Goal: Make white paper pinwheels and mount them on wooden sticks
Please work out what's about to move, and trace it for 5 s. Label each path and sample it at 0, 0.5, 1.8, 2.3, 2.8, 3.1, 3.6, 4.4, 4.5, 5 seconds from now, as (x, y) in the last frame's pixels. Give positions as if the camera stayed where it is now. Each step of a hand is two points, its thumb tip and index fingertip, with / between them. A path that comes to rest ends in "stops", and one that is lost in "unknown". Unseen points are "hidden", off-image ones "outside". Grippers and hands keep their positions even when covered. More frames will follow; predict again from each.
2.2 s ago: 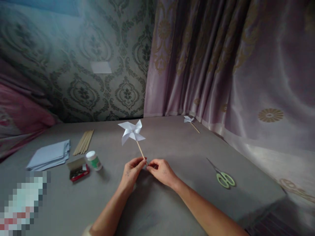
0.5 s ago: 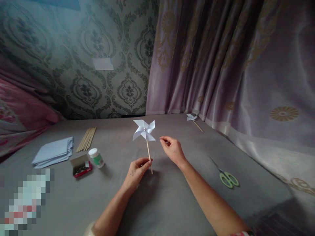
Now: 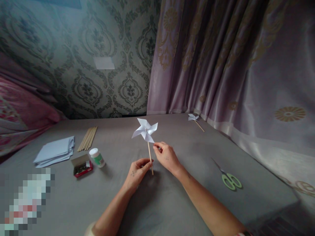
white paper pinwheel on a wooden stick: (147, 134) (147, 135) (149, 135) (171, 127) (179, 124) (179, 123) (181, 122) (182, 119) stops
right hand: (155, 147)/(152, 145) (155, 148)/(152, 144) (152, 158)/(149, 158) (175, 142)/(173, 143) (184, 133)/(184, 133) (185, 135)/(186, 136) (187, 135)/(186, 135) (186, 130)/(189, 131) (186, 130)/(189, 131) (188, 131)/(188, 131)

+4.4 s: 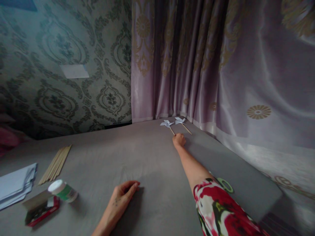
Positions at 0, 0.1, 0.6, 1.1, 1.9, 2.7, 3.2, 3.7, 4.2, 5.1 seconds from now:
left hand: (139, 183)/(141, 186) (139, 183)/(141, 186) (140, 183)/(141, 186) (140, 184)/(141, 188) (139, 185)/(141, 186) (129, 203)/(132, 201) (105, 198)/(109, 198) (0, 222)/(19, 220) outside (17, 194)/(17, 193)
right hand: (173, 136)/(176, 136) (174, 136)/(176, 136) (176, 136)/(176, 137) (174, 137)/(176, 137) (173, 159)/(171, 156) (218, 183)/(218, 180) unknown

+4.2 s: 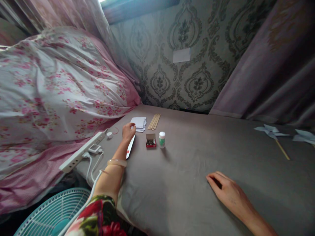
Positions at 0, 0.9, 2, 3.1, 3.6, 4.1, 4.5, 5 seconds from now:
green-handled scissors: hidden hidden hidden hidden hidden hidden (270, 185) (254, 167)
square white paper sheet: (138, 122) (138, 120) (139, 120) (142, 116) (163, 116) (203, 137) (214, 158) (215, 155)
left hand: (135, 126)/(136, 125) (140, 126)/(140, 125) (141, 125)/(141, 125) (135, 116)/(136, 113) (155, 126)/(155, 119) (189, 144)/(190, 138) (192, 148)/(200, 152) (203, 155)/(200, 141)
right hand: (208, 177)/(208, 181) (206, 175)/(207, 180) (233, 189)/(232, 189) unknown

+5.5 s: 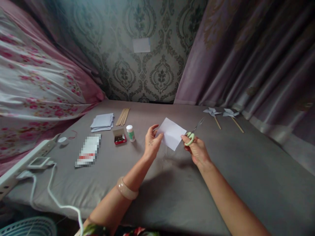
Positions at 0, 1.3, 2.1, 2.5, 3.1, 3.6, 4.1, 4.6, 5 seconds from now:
green-handled scissors: (192, 134) (187, 135) (176, 150) (179, 150) (183, 149) (179, 156) (178, 161) stops
square white paper sheet: (171, 133) (162, 126) (164, 124) (164, 127) (163, 126) (162, 125) (168, 128) stops
left hand: (164, 134)/(159, 126) (166, 136)/(163, 138) (170, 134)/(165, 136) (169, 137)/(165, 139) (168, 137)/(164, 140) (167, 137)/(163, 140) (171, 140)/(169, 141) stops
right hand: (181, 136)/(186, 138) (181, 138)/(183, 143) (171, 152)/(176, 161) (174, 153)/(175, 158) (175, 153)/(177, 155) (175, 156)/(177, 164) (172, 164)/(176, 170) (171, 164)/(179, 170) (169, 165)/(180, 169)

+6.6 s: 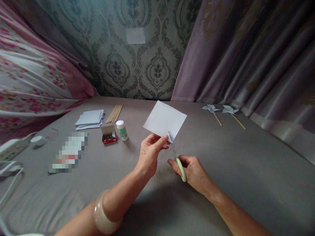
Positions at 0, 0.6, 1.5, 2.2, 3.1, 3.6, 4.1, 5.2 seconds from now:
green-handled scissors: (177, 158) (178, 158) (177, 157) (177, 157) (205, 138) (203, 139) (200, 141) (198, 143)
square white paper sheet: (165, 121) (168, 122) (167, 122) (166, 123) (175, 133) (178, 136) (178, 136) (176, 131)
left hand: (169, 136)/(167, 140) (172, 138)/(169, 142) (172, 138)/(170, 141) (172, 138)/(170, 140) (169, 139)/(167, 140) (172, 139)/(170, 142) (172, 138)/(169, 141) (178, 146)/(175, 148)
right hand: (167, 163)/(180, 171) (167, 163)/(181, 171) (168, 163)/(181, 171) (168, 162)/(182, 171) (195, 137)/(193, 144) (193, 139)/(194, 146) (189, 142)/(192, 146) (187, 142)/(188, 149)

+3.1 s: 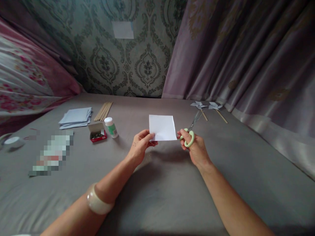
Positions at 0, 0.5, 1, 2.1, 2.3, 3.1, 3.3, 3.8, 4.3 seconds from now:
green-handled scissors: (190, 131) (188, 132) (186, 134) (184, 137) (178, 139) (165, 152) stops
square white paper sheet: (162, 128) (166, 131) (166, 131) (164, 127) (156, 119) (151, 115) stops
left hand: (157, 134)/(156, 135) (160, 134)/(158, 137) (159, 133)/(158, 137) (166, 140)/(163, 142) (159, 134)/(157, 137) (156, 130)/(153, 134) stops
right hand: (181, 131)/(180, 138) (179, 133)/(181, 139) (176, 136)/(179, 140) (174, 136)/(175, 142) (170, 138)/(172, 149) (156, 158)/(168, 162) stops

